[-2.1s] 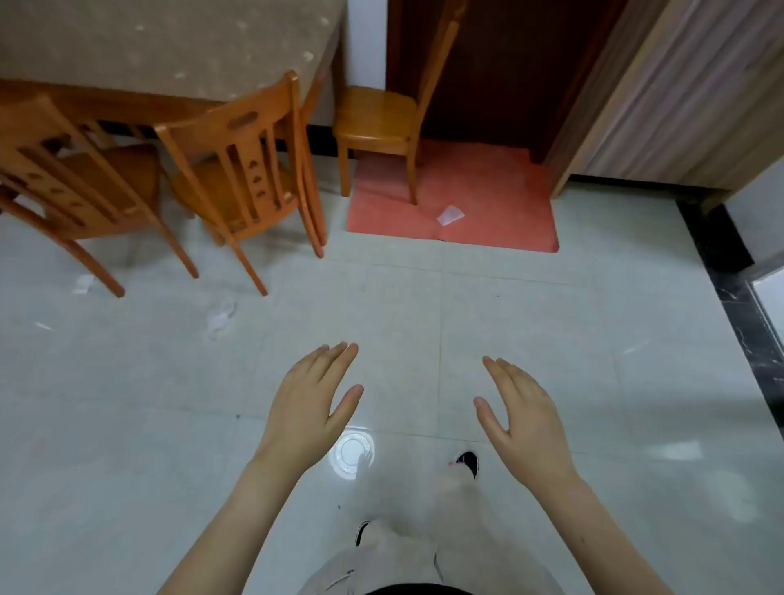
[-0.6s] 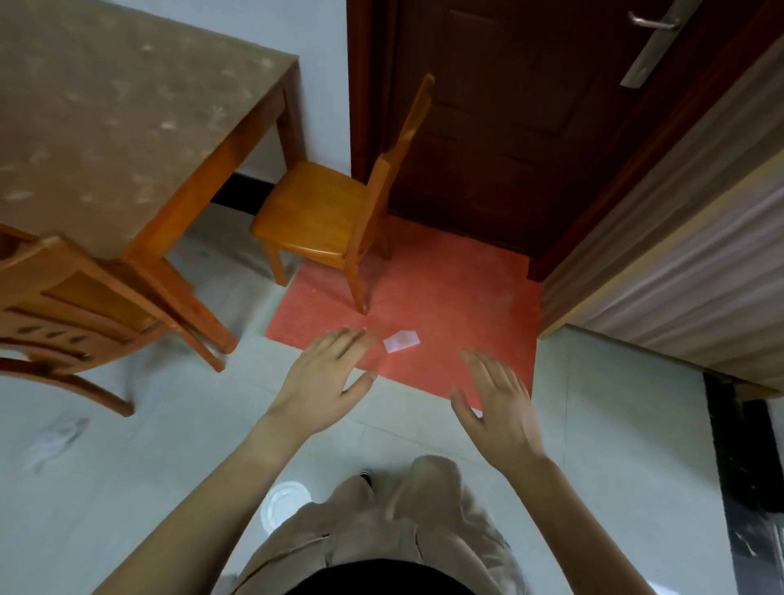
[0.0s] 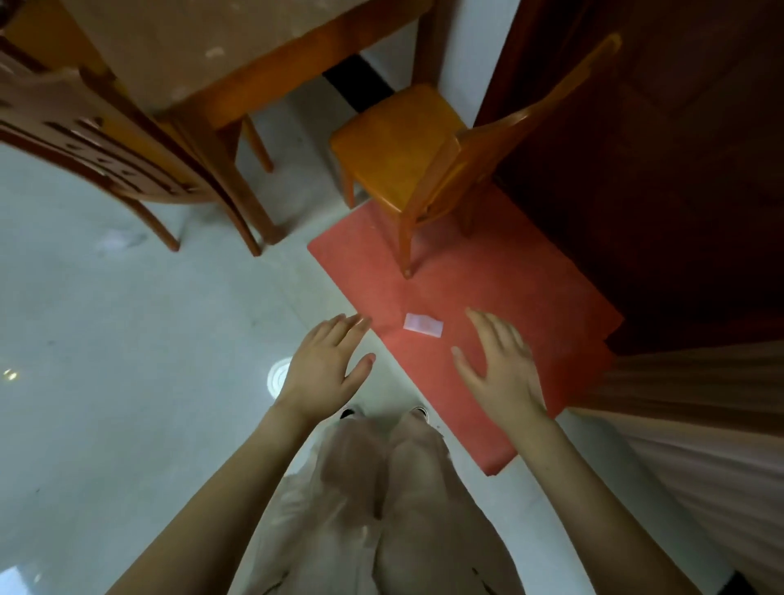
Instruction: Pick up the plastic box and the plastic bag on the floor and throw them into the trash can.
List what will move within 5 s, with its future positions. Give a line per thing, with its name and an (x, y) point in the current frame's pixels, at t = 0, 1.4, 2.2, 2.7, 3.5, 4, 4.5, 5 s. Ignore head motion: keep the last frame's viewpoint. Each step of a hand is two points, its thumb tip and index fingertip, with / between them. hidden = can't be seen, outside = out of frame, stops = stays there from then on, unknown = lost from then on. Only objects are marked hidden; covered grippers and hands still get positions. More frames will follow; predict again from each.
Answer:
translucent plastic box: (424, 325) (414, 328) (423, 320) (333, 442) outside outside outside outside
left hand: (370, 353)/(367, 323) (376, 335)/(373, 324) (360, 342)/(349, 300) (252, 555)/(230, 505) outside outside outside outside
right hand: (459, 346)/(469, 311) (418, 338)/(421, 321) (432, 345)/(446, 293) (349, 473)/(357, 420) outside outside outside outside

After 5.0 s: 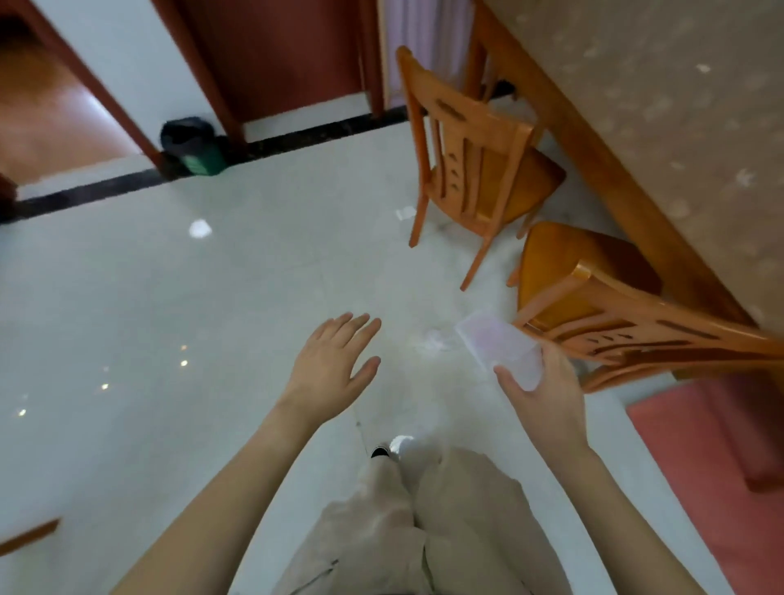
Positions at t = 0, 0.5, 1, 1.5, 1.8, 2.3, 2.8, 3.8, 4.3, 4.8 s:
translucent plastic box: (501, 347) (488, 315) (466, 336) (465, 344) (461, 331) (457, 241) (437, 166) (149, 235) (112, 160) (87, 51)
crumpled clear plastic bag: (434, 341) (434, 341) (434, 341) (442, 346) (432, 333) (405, 255) (355, 183) (75, 292) (47, 211) (24, 91)
left hand: (375, 357)/(374, 325) (430, 312)/(428, 292) (434, 342)/(435, 320) (431, 350)/(438, 338) (423, 337)/(427, 326) (400, 266)/(395, 240) (351, 197)/(329, 166) (77, 312)/(43, 297) (47, 227)/(20, 215) (25, 101)/(0, 91)
right hand: (499, 366)/(531, 341) (482, 325)/(504, 315) (462, 343)/(477, 336) (462, 349)/(476, 344) (457, 335)/(474, 329) (452, 249)/(473, 238) (437, 181)/(464, 146) (157, 248)/(160, 212) (116, 168)/(124, 138) (90, 58)/(98, 36)

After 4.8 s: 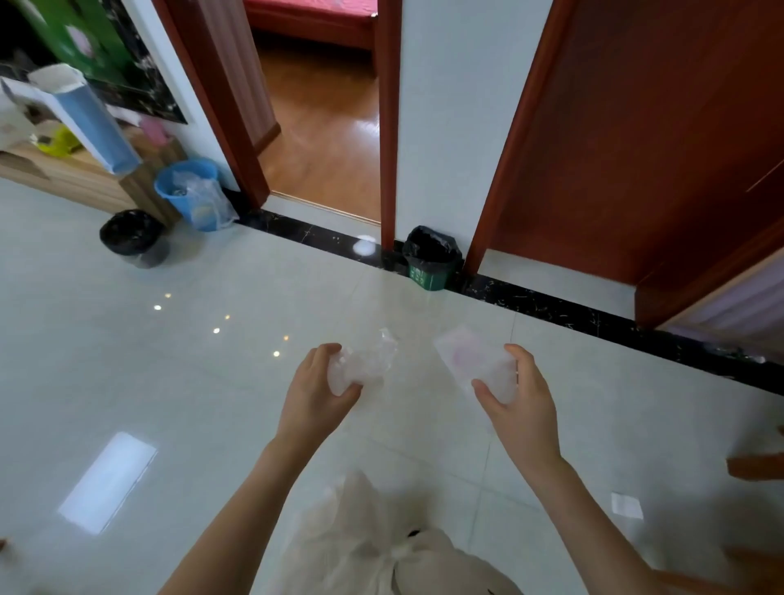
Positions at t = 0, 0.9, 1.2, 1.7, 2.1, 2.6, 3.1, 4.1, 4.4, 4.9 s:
translucent plastic box: (477, 362) (459, 158) (467, 135) (459, 167) (457, 225) (455, 242) (436, 234) (426, 241) stops
crumpled clear plastic bag: (364, 361) (408, 166) (425, 146) (420, 179) (431, 229) (432, 246) hidden hidden hidden hidden
green trash can with black liner: (431, 258) (431, 258) (431, 258) (431, 258) (431, 258) (431, 258) (431, 258) (428, 252) (426, 247) (431, 225)
left hand: (358, 383)/(340, 349) (399, 175)/(393, 159) (418, 155)/(412, 140) (411, 183)/(410, 171) (422, 232)/(423, 223) (429, 249)/(427, 239) (413, 245)/(412, 235) (408, 248)/(404, 235) (407, 246)/(401, 234) (419, 180)/(418, 171)
right hand: (477, 379)/(505, 349) (458, 173)/(478, 160) (467, 148)/(483, 138) (458, 177)/(474, 172) (456, 234)/(471, 230) (454, 250)/(468, 246) (436, 241)/(446, 234) (441, 259)/(453, 253) (441, 256)/(453, 247) (447, 187)/(457, 180)

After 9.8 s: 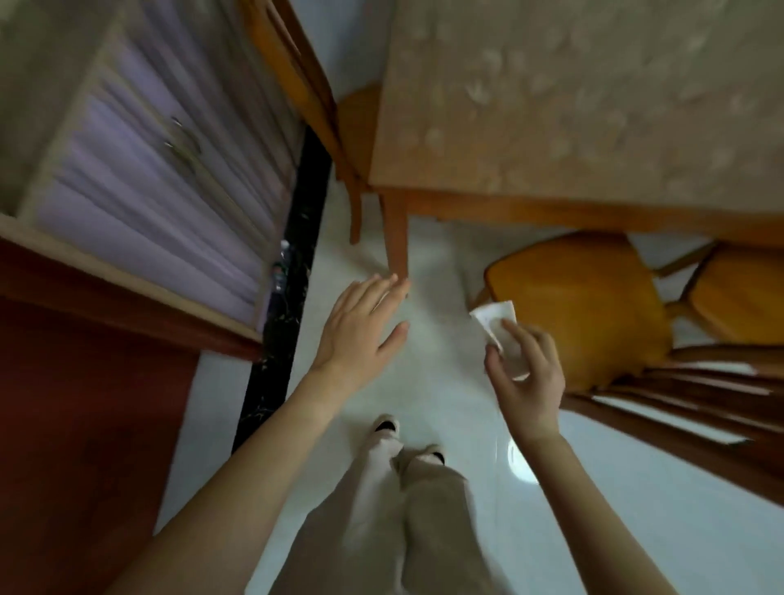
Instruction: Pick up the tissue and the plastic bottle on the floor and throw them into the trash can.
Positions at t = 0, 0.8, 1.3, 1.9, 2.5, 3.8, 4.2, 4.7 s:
white folded tissue: (500, 331) (361, 273) (254, 168) (301, 243) (316, 264) (148, 29) (92, 97) outside
clear plastic bottle with green label: (281, 269) (281, 269) (281, 269) (281, 269) (284, 263) (77, 77) (51, 190) outside
left hand: (404, 319)/(403, 281) (241, 335)/(235, 296) (166, 208)/(163, 190) (278, 267)/(269, 257) (291, 279)/(275, 265) (89, 105)/(37, 84) (94, 199)/(33, 213) (69, 588)/outside
right hand: (491, 349)/(503, 327) (367, 299)/(362, 265) (255, 186)/(253, 163) (302, 250)/(301, 240) (315, 269)/(315, 261) (170, 61)/(157, 28) (124, 124)/(97, 96) (8, 459)/outside

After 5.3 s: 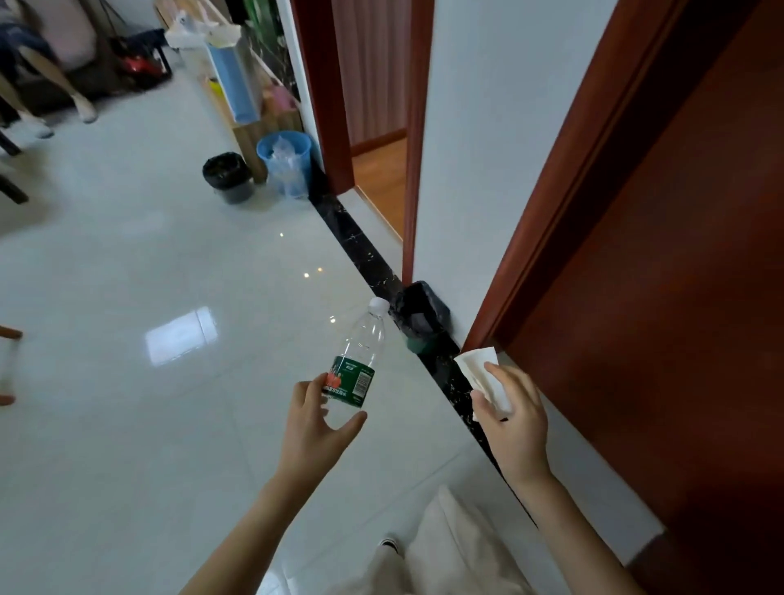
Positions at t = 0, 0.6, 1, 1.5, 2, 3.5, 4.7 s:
white folded tissue: (484, 377) (456, 222) (435, 253) (420, 310) (417, 309) hidden hidden
clear plastic bottle with green label: (356, 362) (373, 208) (382, 238) (396, 292) (405, 301) (410, 292) hidden
left hand: (362, 415)/(333, 375) (380, 248)/(358, 234) (384, 264)/(370, 254) (393, 312)/(385, 300) (399, 319)/(394, 304) (412, 287)/(410, 278) (423, 148)/(432, 141)
right hand: (478, 396)/(488, 369) (454, 235)/(458, 219) (434, 263)/(438, 254) (419, 316)/(424, 310) (427, 315)/(433, 309) (432, 301)/(439, 298) (453, 171)/(465, 163)

